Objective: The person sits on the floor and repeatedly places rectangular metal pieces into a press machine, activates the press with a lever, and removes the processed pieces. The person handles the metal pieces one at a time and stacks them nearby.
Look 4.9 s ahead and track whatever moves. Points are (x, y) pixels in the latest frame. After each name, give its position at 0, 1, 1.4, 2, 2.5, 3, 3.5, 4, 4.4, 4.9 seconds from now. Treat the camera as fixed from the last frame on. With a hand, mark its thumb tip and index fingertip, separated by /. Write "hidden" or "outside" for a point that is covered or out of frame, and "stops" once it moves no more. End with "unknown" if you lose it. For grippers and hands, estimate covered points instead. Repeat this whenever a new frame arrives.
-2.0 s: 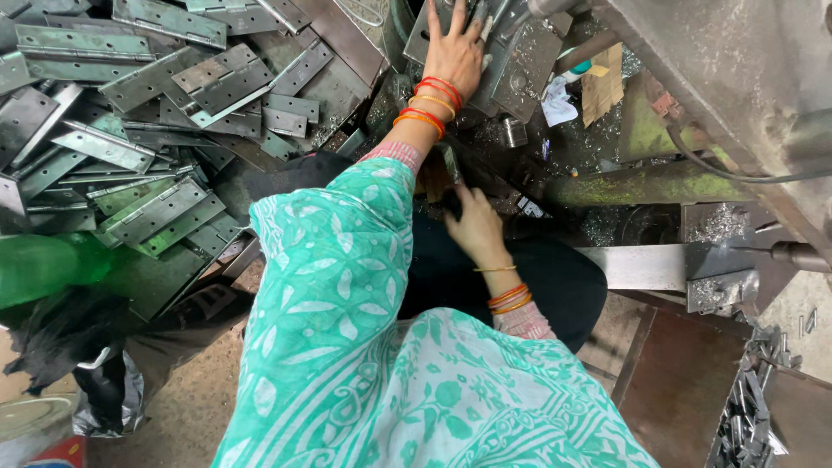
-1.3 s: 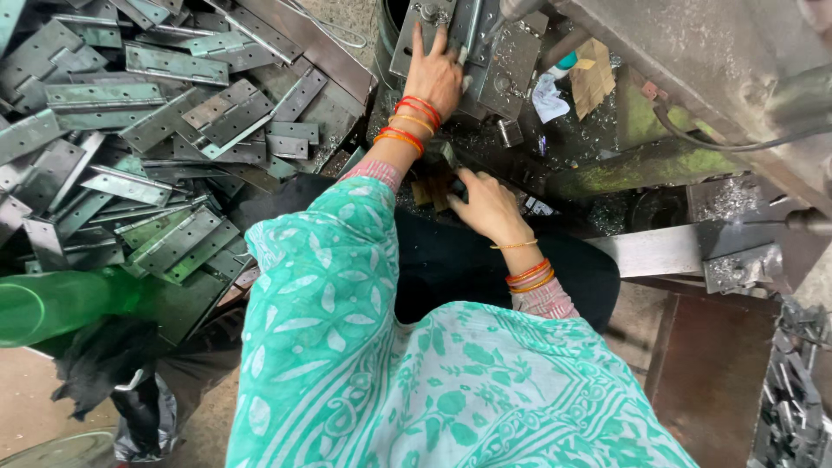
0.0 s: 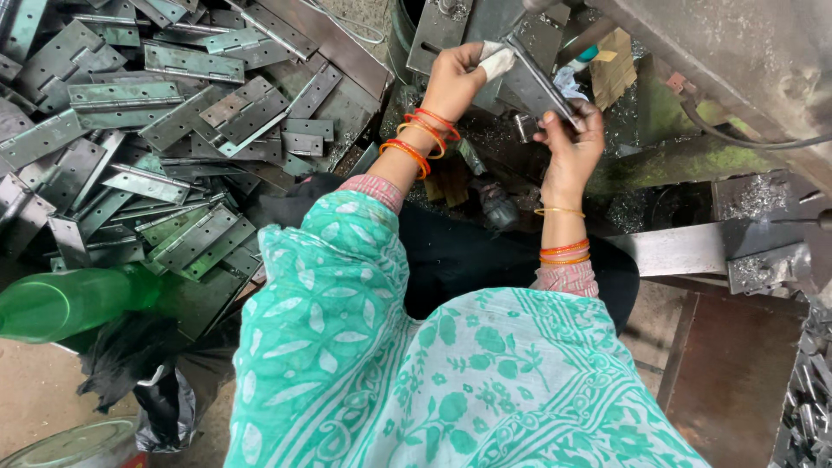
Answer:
bent metal lever with black grip: (473, 162) (461, 177) (469, 160) (468, 171) (463, 181) (471, 162) (469, 166) (463, 186) (472, 161) (469, 160)
steel butt hinge: (537, 78) (488, 47) (488, 41) (490, 42) (500, 18) (493, 30) (504, 4) (501, 18) (514, 15) (514, 15)
left hand: (499, 64)/(504, 52) (470, 106)/(467, 77) (481, 89)/(472, 65) (479, 72)/(475, 47) (487, 65)/(480, 54) (488, 58)/(477, 50) (491, 58)/(481, 40) (494, 57)/(484, 33) (421, 54)/(411, 30) (302, 144)/(297, 123)
right hand: (547, 113)/(565, 103) (454, 225)/(460, 199) (474, 200)/(479, 175) (464, 217)/(472, 191) (454, 226)/(459, 201) (472, 205)/(479, 179) (470, 212)/(477, 185) (457, 233)/(463, 207) (478, 205)/(485, 177) (477, 203)/(483, 181)

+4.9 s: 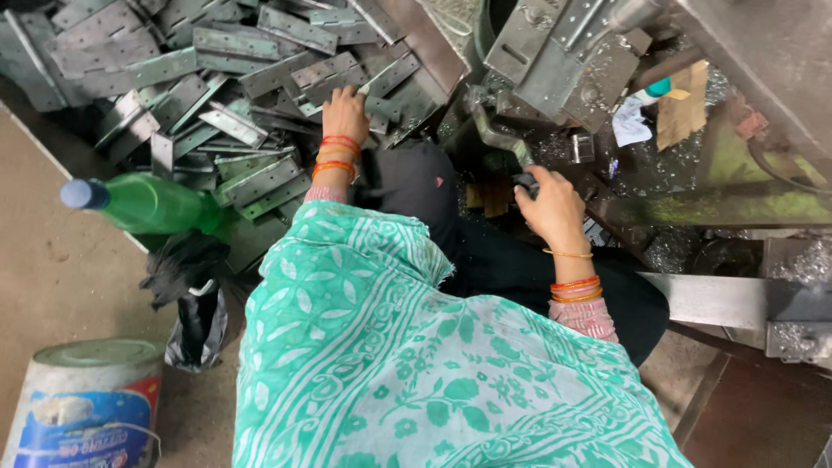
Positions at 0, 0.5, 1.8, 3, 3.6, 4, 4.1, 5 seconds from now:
bent metal lever with black grip: (517, 148) (524, 149) (521, 144) (532, 168) (531, 156) (522, 162) (518, 171) (517, 175)
steel butt hinge: (330, 78) (330, 78) (344, 72) (560, 83) (558, 72) (569, 58) stops
left hand: (367, 110)/(366, 91) (376, 118)/(393, 102) (337, 68)/(337, 47) (548, 124)/(572, 102) (527, 123)/(557, 98) (523, 106)/(565, 84) (523, 106)/(569, 82) (527, 115)/(561, 88)
right hand: (516, 189)/(526, 170) (514, 189)/(525, 173) (522, 186)/(533, 166) (523, 195)/(535, 177) (519, 196)/(533, 171) (510, 207)/(524, 184) (504, 212)/(519, 190) (507, 214)/(521, 190)

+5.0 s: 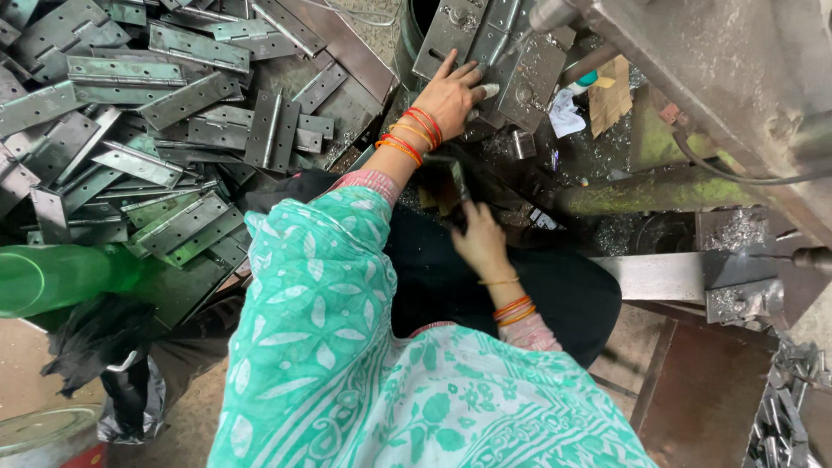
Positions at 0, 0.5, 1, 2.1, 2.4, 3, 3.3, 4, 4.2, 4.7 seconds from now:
steel butt hinge: (495, 53) (491, 60) (491, 62) (497, 61) (495, 63) (492, 67) (491, 62) (497, 48) (498, 45) (506, 33)
left hand: (461, 117)/(491, 86) (462, 122)/(491, 96) (467, 125)/(483, 104) (467, 123)/(486, 104) (494, 116)/(497, 87) (477, 119)/(477, 88) (484, 112)/(483, 79) (488, 88)/(478, 74) (482, 87)/(478, 69) (492, 72)/(491, 62)
right hand: (454, 222)/(466, 195) (464, 209)/(472, 188) (453, 232)/(464, 202) (464, 219)/(472, 194) (453, 231)/(463, 207) (463, 212)/(472, 194) (446, 234)/(453, 212) (460, 229)/(469, 194) (443, 241)/(452, 215) (460, 226)/(470, 201)

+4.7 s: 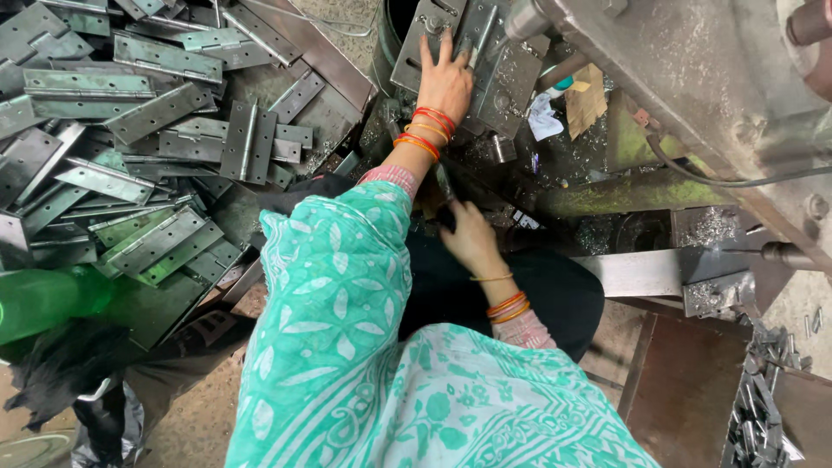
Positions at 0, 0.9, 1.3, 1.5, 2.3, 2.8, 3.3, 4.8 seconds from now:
bent metal lever with black grip: (442, 179) (436, 196) (442, 187) (439, 178) (443, 183) (443, 183) (441, 180) (438, 197)
steel butt hinge: (480, 38) (477, 41) (479, 39) (470, 62) (469, 85) (461, 105) (462, 74) (478, 52)
left hand: (468, 77)/(466, 66) (469, 74)/(462, 63) (467, 82)/(457, 67) (455, 116)/(451, 90) (438, 124)/(443, 104) (438, 93)/(436, 64) (444, 126)/(447, 94) (461, 92)/(461, 68)
right hand: (441, 230)/(450, 205) (426, 240)/(432, 215) (435, 235)/(444, 207) (439, 222)/(446, 200) (478, 173)/(495, 149) (467, 157)/(466, 126) (438, 233)/(449, 199) (426, 245)/(434, 221)

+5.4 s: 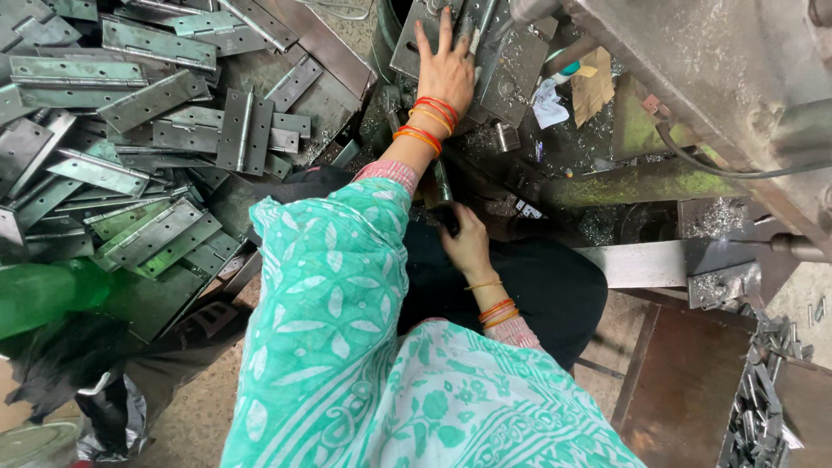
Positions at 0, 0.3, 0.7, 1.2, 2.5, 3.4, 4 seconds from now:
bent metal lever with black grip: (442, 181) (444, 177) (447, 169) (438, 188) (445, 161) (453, 171) (448, 172)
steel butt hinge: (244, 131) (244, 131) (244, 131) (244, 131) (272, 136) (469, 80) (473, 57)
left hand: (478, 69)/(468, 45) (472, 77)/(461, 49) (478, 67)/(469, 35) (473, 72)/(464, 38) (259, 142)/(231, 110) (454, 129)/(448, 94) (448, 114)/(453, 79)
right hand: (440, 222)/(445, 200) (441, 228)/(448, 200) (445, 216)/(452, 189) (428, 236)/(433, 212) (454, 204)/(458, 184) (453, 209)/(458, 190) (444, 227)/(454, 195)

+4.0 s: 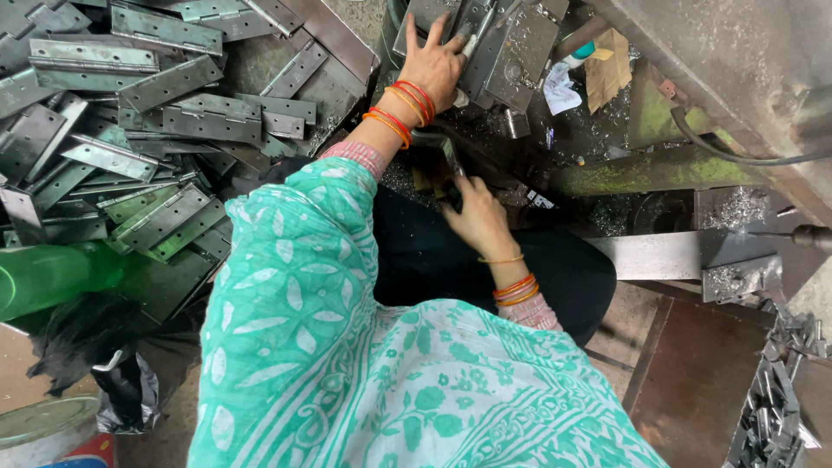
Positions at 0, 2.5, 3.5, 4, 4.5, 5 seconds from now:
bent metal lever with black grip: (451, 156) (448, 171) (453, 158) (453, 158) (453, 158) (444, 176)
steel butt hinge: (478, 35) (488, 26) (470, 43) (502, 71) (476, 54) (478, 46)
left hand: (452, 95)/(458, 59) (483, 28)/(480, 17) (463, 64)/(455, 51) (449, 41)/(459, 18) (452, 115)/(453, 82) (447, 87)/(454, 71)
right hand: (446, 212)/(457, 179) (444, 221)/(452, 189) (469, 169)/(482, 142) (527, 100)/(537, 79) (466, 146)/(470, 115) (434, 218)/(442, 190)

